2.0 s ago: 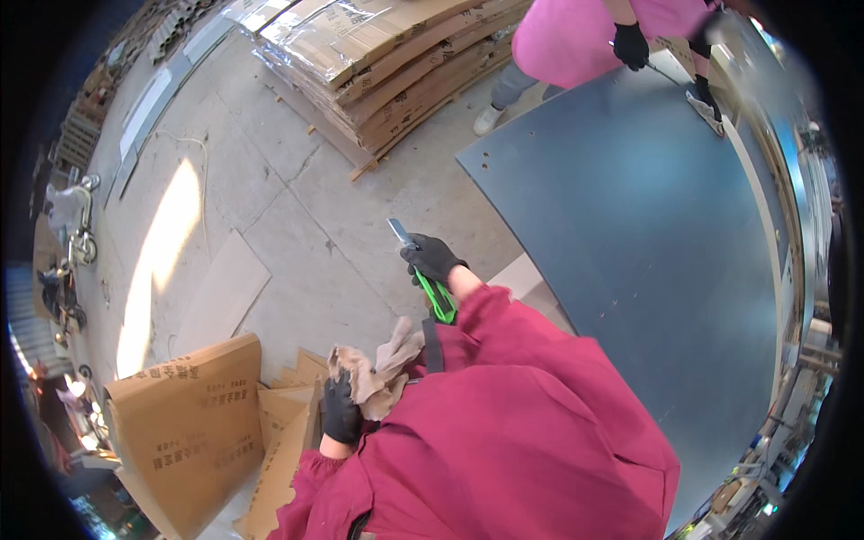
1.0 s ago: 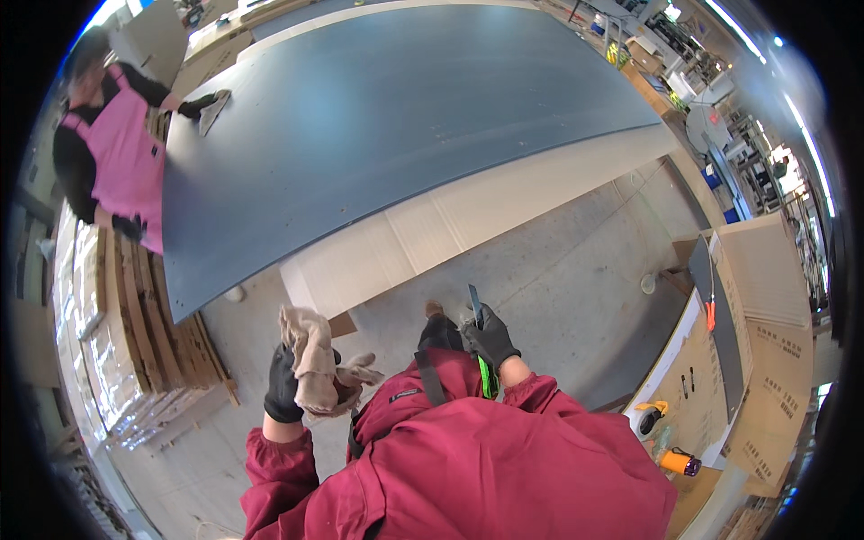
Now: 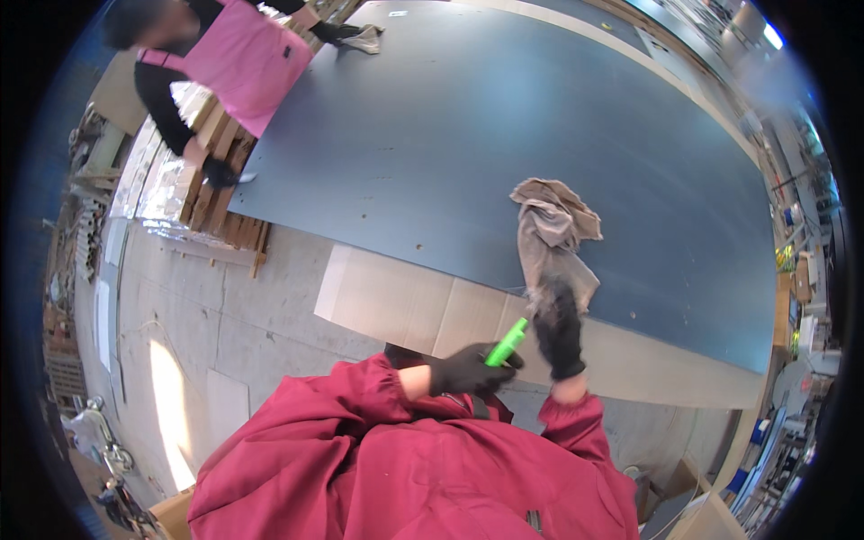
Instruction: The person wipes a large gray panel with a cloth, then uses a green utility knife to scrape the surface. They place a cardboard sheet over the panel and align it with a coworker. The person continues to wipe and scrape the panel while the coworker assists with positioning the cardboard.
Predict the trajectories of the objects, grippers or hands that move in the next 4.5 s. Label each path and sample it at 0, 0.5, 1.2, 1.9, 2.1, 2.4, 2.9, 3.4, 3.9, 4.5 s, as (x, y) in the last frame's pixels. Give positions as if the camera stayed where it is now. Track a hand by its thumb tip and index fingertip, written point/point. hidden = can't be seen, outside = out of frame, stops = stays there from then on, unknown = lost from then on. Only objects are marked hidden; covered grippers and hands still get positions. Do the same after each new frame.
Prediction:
beige cloth rag: (553, 236) (446, 178) (237, 212) (417, 134) (523, 138) (713, 273) (648, 224) (568, 159) (565, 156) (556, 137)
green utility knife: (508, 342) (330, 329) (276, 337) (277, 299) (306, 287) (413, 299) (419, 220) (422, 203) (438, 205) (436, 200)
left hand: (510, 375)/(516, 368) (346, 351)/(350, 345) (297, 350)/(301, 345) (304, 314)/(306, 311) (335, 302)/(335, 300) (441, 319)/(435, 316) (445, 231)/(440, 228) (445, 212)/(444, 211) (456, 216)/(453, 215) (455, 213)/(453, 213)
right hand: (542, 309)/(559, 282) (430, 194)/(457, 171) (252, 204)/(253, 200) (384, 135)/(392, 114) (494, 134)/(504, 115) (708, 269)/(715, 273) (620, 248)/(621, 226) (550, 181)/(539, 164) (556, 175)/(549, 166) (545, 149)/(543, 140)

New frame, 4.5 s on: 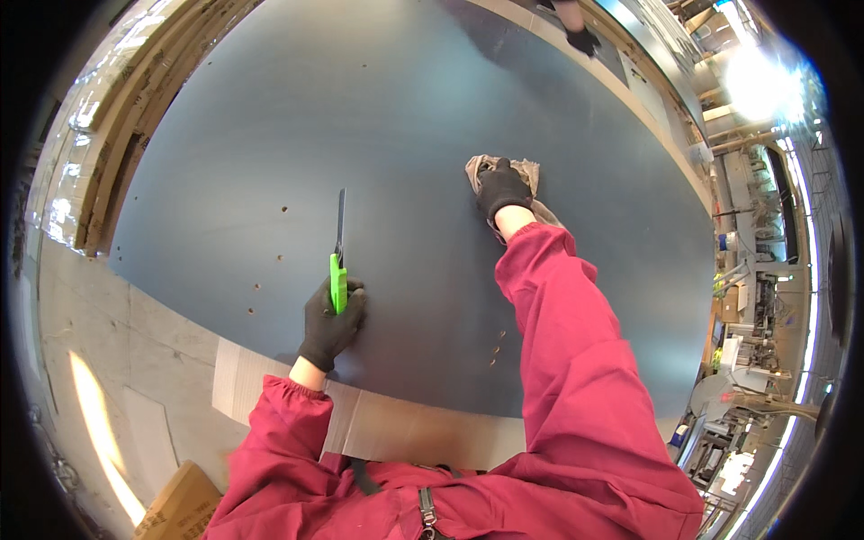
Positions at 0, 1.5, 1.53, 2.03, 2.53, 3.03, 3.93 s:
beige cloth rag: (505, 180) (308, 283) (308, 279) (645, 307) (653, 387) (433, 328) (671, 376)
green utility knife: (337, 270) (315, 419) (313, 421) (410, 436) (489, 447) (357, 524) (561, 404)
left hand: (361, 292)/(359, 287) (353, 433)/(352, 421) (350, 433)/(349, 421) (438, 445)/(431, 435) (504, 462)/(500, 454) (397, 518)/(387, 511) (567, 412)/(559, 406)
right hand: (488, 193)/(487, 179) (271, 331)/(257, 302) (272, 325)/(260, 296) (636, 290)/(639, 288) (631, 387)/(645, 379) (386, 362)/(380, 336) (655, 378)/(664, 370)

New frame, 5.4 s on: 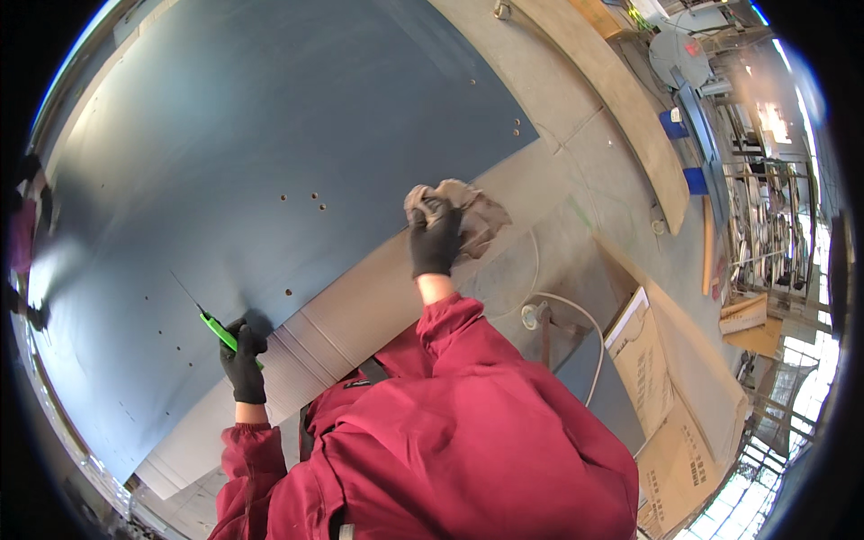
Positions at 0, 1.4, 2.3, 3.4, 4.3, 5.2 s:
beige cloth rag: (462, 216) (391, 180) (563, 144) (615, 159) (439, 179) (469, 212)
green utility knife: (213, 325) (368, 343) (310, 321) (389, 205) (489, 241) (585, 222)
left hand: (243, 329)/(243, 323) (388, 329)/(387, 329) (334, 312)/(333, 308) (411, 196)/(406, 193) (495, 209)/(485, 212) (566, 195)/(558, 199)
right hand: (419, 207)/(430, 199) (350, 271)/(317, 259) (556, 127)/(567, 129) (626, 146)/(620, 142) (451, 172)/(411, 138) (499, 188)/(481, 209)

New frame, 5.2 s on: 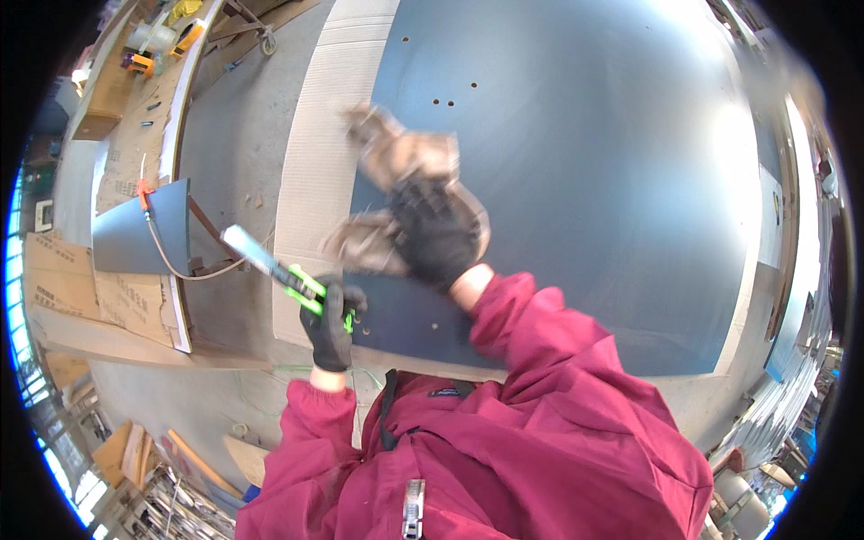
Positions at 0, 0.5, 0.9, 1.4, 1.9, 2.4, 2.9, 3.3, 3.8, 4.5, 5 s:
beige cloth rag: (405, 182) (430, 238) (669, 272) (702, 317) (484, 279) (483, 303) (687, 306) (708, 350) (659, 299) (485, 241) (656, 70)
green utility knife: (294, 279) (292, 364) (368, 344) (446, 369) (364, 393) (341, 395) (533, 344) (597, 382) (562, 347) (378, 315) (362, 346)
left hand: (336, 284)/(339, 277) (322, 367)/(324, 354) (401, 351)/(401, 336) (478, 373)/(471, 358) (398, 395)/(397, 382) (372, 394)/(373, 378) (542, 359)/(538, 341) (594, 390)/(602, 371) (570, 369)/(569, 357) (408, 312)/(421, 308) (388, 339)/(397, 338)
right hand: (399, 233)/(397, 199) (439, 269)/(441, 238) (663, 290)/(679, 279) (700, 334)/(711, 328) (457, 344)/(457, 317) (503, 329)/(498, 313) (689, 339)/(694, 329) (717, 368)/(715, 363) (665, 327)/(685, 297) (479, 262)/(456, 235) (659, 70)/(657, 61)

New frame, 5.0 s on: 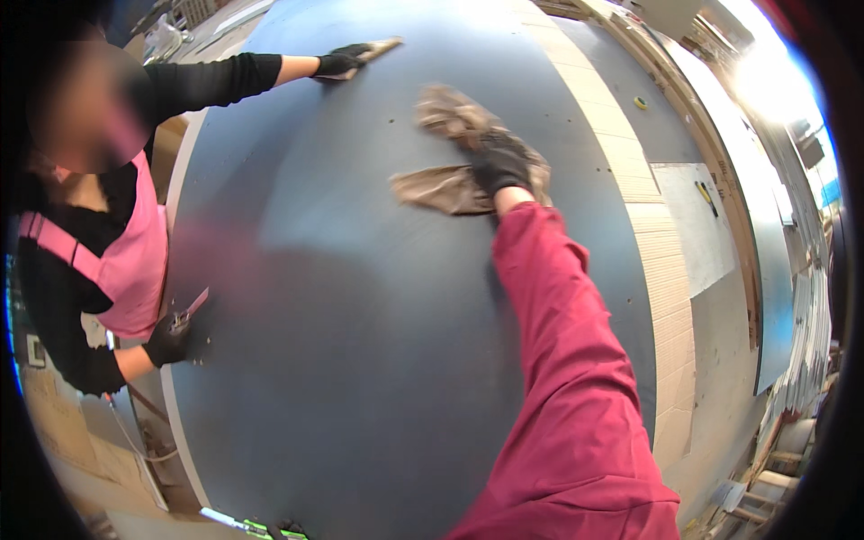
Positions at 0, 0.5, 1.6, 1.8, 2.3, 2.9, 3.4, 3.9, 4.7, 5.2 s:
beige cloth rag: (466, 159) (623, 342) (422, 363) (633, 365) (370, 462) (344, 514) (625, 464) (685, 458) (628, 322) (608, 242)
green utility knife: (254, 528) (260, 509) (267, 522) (264, 518) outside outside (401, 526) (439, 532) outside outside
left hand: (272, 523)/(284, 520) (263, 500)/(278, 505) (274, 517)/(289, 518) (273, 513)/(288, 516) outside outside (409, 535)/(404, 535) outside outside outside
right hand: (466, 158)/(467, 144) (632, 348)/(644, 335) (448, 350)/(439, 333) (636, 350)/(652, 337) (362, 476)/(365, 445) (337, 538)/(317, 534) (628, 470)/(622, 469) (680, 466)/(689, 451) (603, 359)/(606, 331) (586, 277)/(582, 245)

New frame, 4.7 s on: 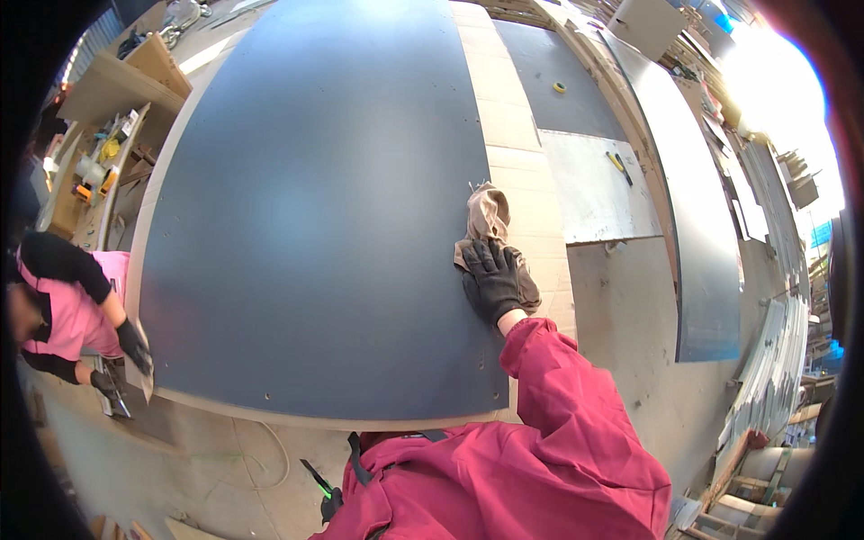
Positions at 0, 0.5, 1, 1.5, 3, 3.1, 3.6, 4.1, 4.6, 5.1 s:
beige cloth rag: (491, 243) (477, 177) (472, 343) (521, 391) (552, 387) (567, 379) (439, 275) (375, 93) (460, 46) (469, 74)
green utility knife: (321, 485) (432, 511) (476, 501) (506, 494) (499, 451) (495, 456) (423, 391) (388, 313) (401, 319) (403, 313)
left hand: (342, 488)/(340, 489) (435, 503)/(431, 506) (497, 496)/(495, 498) (525, 486)/(523, 486) (513, 448)/(510, 438) (507, 451)/(506, 439) (427, 384)/(429, 370) (391, 300)/(392, 305) (403, 308)/(416, 319) (401, 303)/(407, 308)
right hand: (467, 276)/(468, 248) (453, 202)/(450, 176) (487, 390)/(471, 379) (495, 374)/(494, 386) (531, 375)/(525, 377) (550, 353)/(542, 356) (463, 338)/(438, 323) (373, 123)/(357, 112) (429, 47)/(438, 39) (446, 80)/(455, 65)

